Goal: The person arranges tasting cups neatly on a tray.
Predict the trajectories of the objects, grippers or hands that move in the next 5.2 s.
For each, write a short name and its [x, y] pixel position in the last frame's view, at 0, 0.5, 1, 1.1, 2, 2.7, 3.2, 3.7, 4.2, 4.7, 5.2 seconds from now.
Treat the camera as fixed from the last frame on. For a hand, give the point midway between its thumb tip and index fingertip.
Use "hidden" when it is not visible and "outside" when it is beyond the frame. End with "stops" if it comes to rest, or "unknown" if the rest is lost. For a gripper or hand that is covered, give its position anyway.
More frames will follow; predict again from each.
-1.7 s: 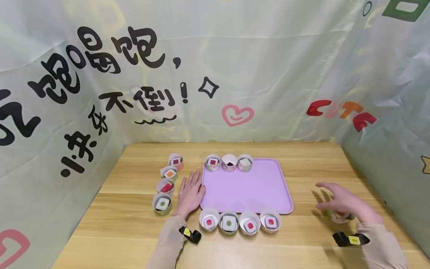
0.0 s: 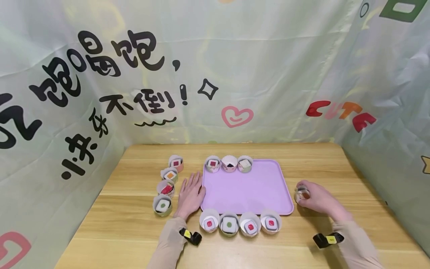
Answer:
paper tasting cup with orange-centered sushi: [302, 195] [298, 190] [293, 185] [290, 184] [279, 177] [276, 173] [274, 171] [272, 170] [265, 167] [261, 165] [260, 164]
right hand: [302, 197] [298, 192] [292, 186] [289, 185] [279, 176] [276, 172] [274, 170] [272, 168] [269, 164] [265, 163] [264, 163]

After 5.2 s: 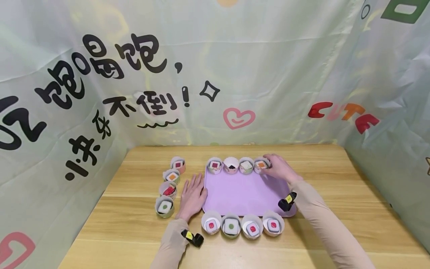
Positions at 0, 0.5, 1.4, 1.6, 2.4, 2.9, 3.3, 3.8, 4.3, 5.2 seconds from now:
right hand: [266, 164] [267, 163] [275, 168] [275, 180] [279, 211] [280, 224] [277, 228] stops

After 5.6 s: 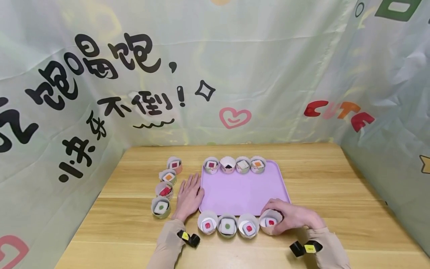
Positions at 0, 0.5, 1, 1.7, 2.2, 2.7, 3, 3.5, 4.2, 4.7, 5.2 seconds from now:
paper tasting cup with bright red-centered sushi: [271, 222] [270, 222] [271, 221] [270, 222] [272, 218] [275, 212] [275, 202] [277, 190] [275, 175] [273, 171] [274, 166]
right hand: [272, 227] [271, 230] [273, 227] [270, 227] [273, 222] [275, 214] [275, 204] [277, 189] [280, 176] [279, 168] [279, 162]

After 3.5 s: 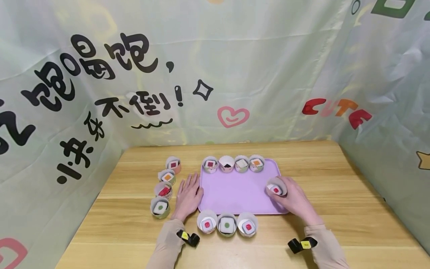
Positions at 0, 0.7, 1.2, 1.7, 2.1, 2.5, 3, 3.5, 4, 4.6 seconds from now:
paper tasting cup with bright red-centered sushi: [276, 188] [274, 174] [272, 169] [272, 165] [272, 163] stops
right hand: [276, 188] [279, 174] [278, 166] [277, 161] [276, 159] [275, 159] stops

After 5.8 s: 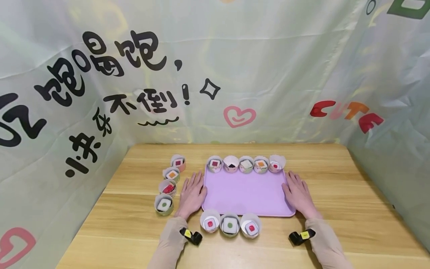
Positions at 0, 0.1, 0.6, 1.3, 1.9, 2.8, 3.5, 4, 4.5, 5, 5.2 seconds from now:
pink tasting cup with dark red-centered sushi: [178, 163] [178, 163] [178, 163] [178, 163] [178, 163] [179, 162] [180, 162] [180, 160] [182, 157] [187, 158] [191, 161]

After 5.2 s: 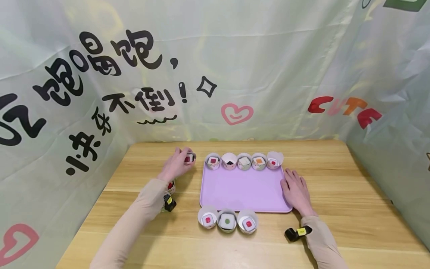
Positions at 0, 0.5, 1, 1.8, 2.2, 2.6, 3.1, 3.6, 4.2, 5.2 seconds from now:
pink tasting cup with dark red-centered sushi: [189, 158] [196, 164] [204, 171] [211, 174] stops
left hand: [197, 159] [204, 165] [213, 171] [219, 172] [218, 170] [218, 169] [217, 168] [217, 168] [216, 168] [198, 163]

